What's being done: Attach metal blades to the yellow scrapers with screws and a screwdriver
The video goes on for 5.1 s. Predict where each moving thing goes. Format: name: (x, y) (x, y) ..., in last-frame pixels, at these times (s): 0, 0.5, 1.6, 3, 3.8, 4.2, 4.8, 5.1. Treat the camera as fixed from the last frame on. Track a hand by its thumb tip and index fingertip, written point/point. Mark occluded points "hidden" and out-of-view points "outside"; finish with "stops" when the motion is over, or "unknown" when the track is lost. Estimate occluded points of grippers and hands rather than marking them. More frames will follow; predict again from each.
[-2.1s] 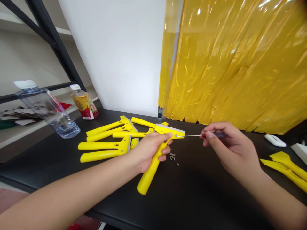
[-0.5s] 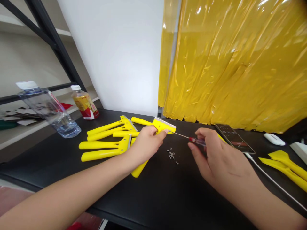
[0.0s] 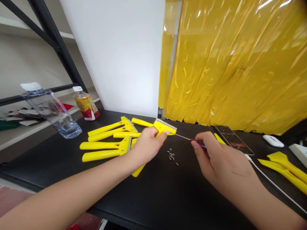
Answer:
yellow scraper with metal blade: (151, 147) (151, 147) (151, 146) (154, 147) (163, 149) (168, 158) (166, 155) (164, 152)
small red-handled screwdriver: (193, 141) (193, 141) (191, 142) (199, 144) (181, 149) (185, 147) (195, 143) (194, 146)
left hand: (168, 132)/(159, 141) (169, 132)/(159, 141) (168, 131)/(160, 141) (169, 132)/(166, 140) (178, 135)/(174, 142) (188, 156)/(186, 158) (185, 152)/(183, 155) (180, 142)/(179, 147)
right hand: (194, 145)/(199, 143) (193, 145)/(198, 144) (191, 146)/(196, 147) (197, 146)/(192, 136) (181, 152)/(173, 150) (182, 145)/(181, 149) (188, 141)/(184, 151) (185, 150)/(184, 152)

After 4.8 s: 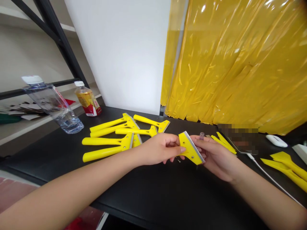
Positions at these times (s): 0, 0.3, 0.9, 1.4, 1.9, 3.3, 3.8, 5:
yellow scraper with metal blade: (169, 152) (167, 149) (168, 149) (174, 159) (170, 155) (163, 142) stops
left hand: (189, 150)/(186, 153) (183, 139)/(182, 145) (184, 138)/(181, 141) (194, 151)/(187, 156) (193, 148)/(183, 152) (179, 128)/(173, 130) stops
right hand: (191, 139)/(187, 148) (187, 148)/(186, 150) (187, 155)/(184, 154) (191, 141)/(192, 146) (194, 139)/(189, 147) (196, 137)/(196, 139) (187, 142)/(188, 143) (194, 140)/(192, 140)

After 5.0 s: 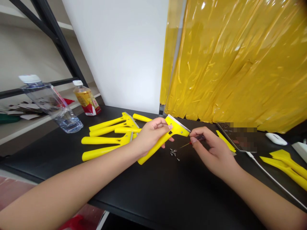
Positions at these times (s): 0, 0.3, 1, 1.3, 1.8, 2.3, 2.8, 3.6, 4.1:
yellow scraper with metal blade: (162, 141) (162, 141) (162, 141) (161, 141) (161, 141) (161, 141) (161, 142) (166, 157) (166, 157)
small red-handled screwdriver: (194, 141) (197, 139) (196, 138) (195, 143) (194, 144) (194, 144) (196, 143) (202, 132) (203, 132)
small silver screw: (178, 159) (178, 159) (178, 159) (178, 159) (179, 161) (180, 161) (181, 160) (178, 140) (178, 140)
left hand: (177, 127)/(170, 128) (176, 127)/(170, 128) (176, 127)/(170, 128) (177, 127)/(171, 128) (177, 127)/(171, 128) (177, 127)/(171, 128) (176, 127)/(170, 129) (182, 143)/(179, 148) (180, 143)/(178, 147)
right hand: (192, 139)/(191, 139) (195, 134)/(194, 135) (191, 136)/(191, 137) (190, 138)/(189, 139) (190, 139)/(189, 139) (190, 139)/(189, 139) (194, 136)/(193, 136) (208, 125)/(206, 124) (208, 126)/(207, 124)

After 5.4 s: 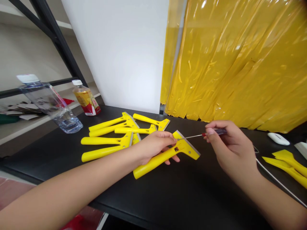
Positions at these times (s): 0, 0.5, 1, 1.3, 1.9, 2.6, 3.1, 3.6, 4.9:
yellow scraper with metal blade: (166, 156) (163, 151) (161, 148) (161, 146) (159, 146) (160, 145) (158, 144) (157, 148) (117, 126)
small red-handled screwdriver: (205, 134) (196, 135) (197, 135) (194, 137) (195, 134) (193, 136) (195, 139) (193, 141) hidden
left hand: (181, 141)/(177, 146) (176, 133)/(174, 137) (173, 131)/(173, 134) (173, 130)/(171, 132) (171, 129)/(169, 133) (172, 129)/(169, 133) (172, 130)/(169, 135) (171, 129)/(169, 134) (137, 126)/(136, 124)
right hand: (208, 131)/(206, 128) (199, 141)/(200, 135) (197, 137)/(199, 137) (194, 142)/(195, 138) (196, 138)/(196, 133) (195, 140)/(198, 141) (193, 140)/(200, 150) (191, 137)/(199, 154) unknown

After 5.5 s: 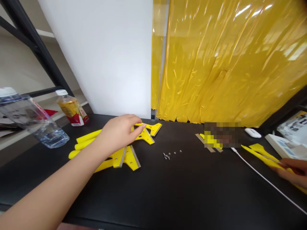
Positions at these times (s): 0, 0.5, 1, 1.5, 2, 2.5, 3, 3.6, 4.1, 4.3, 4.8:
small red-handled screwdriver: hidden (190, 145) (209, 130) (205, 140) (203, 139) (198, 144) (199, 142) (194, 148) (208, 133) (197, 141) (199, 140)
yellow scraper handle: (213, 159) (187, 156) (161, 161) (159, 159) (161, 165) (160, 166) (164, 169) (162, 178) (165, 174) (162, 171) (161, 170)
flat metal blade: (205, 143) (205, 143) (205, 143) (205, 143) (205, 143) (196, 147) (195, 142) hidden (188, 130) (180, 135) (186, 139)
left hand: (144, 126)/(141, 127) (181, 134)/(184, 141) (164, 131)/(169, 142) (165, 131)/(166, 142) (176, 143)/(172, 149) (176, 144)/(174, 150) (184, 150)/(180, 157) (187, 159)/(177, 171) (181, 148)/(177, 156) (178, 141)/(174, 152) (179, 145)/(175, 156)

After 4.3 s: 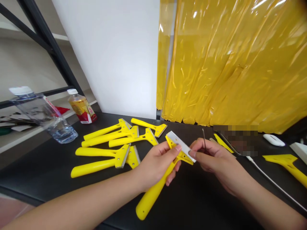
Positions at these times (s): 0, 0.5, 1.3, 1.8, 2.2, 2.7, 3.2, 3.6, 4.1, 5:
small red-handled screwdriver: (205, 146) (207, 144) (212, 147) (199, 155) (192, 156) (196, 151) (205, 151) (199, 149) (203, 148) (196, 154)
yellow scraper handle: (164, 176) (163, 174) (163, 176) (162, 183) (163, 181) (164, 180) (160, 176) (166, 166) (166, 167) (162, 165)
yellow plastic clamp plate: hidden hidden (210, 154) (194, 166) (188, 164) (188, 161) (184, 151) (188, 144) (185, 144) (177, 141)
left hand: (183, 144)/(179, 156) (184, 149)/(179, 161) (182, 152)/(179, 164) (185, 160)/(183, 171) (187, 160)/(184, 169) (188, 166)/(185, 169) (184, 160)/(185, 163) (178, 156)/(183, 135) (185, 147)/(182, 157) (180, 142)/(174, 156)
right hand: (188, 150)/(194, 156) (195, 146)/(195, 153) (202, 154)/(212, 155) (189, 161)/(199, 169) (184, 160)/(193, 164) (187, 152)/(192, 160) (189, 152)/(194, 160) (185, 150)/(190, 160) (189, 149)/(196, 158) (187, 156)/(188, 157)

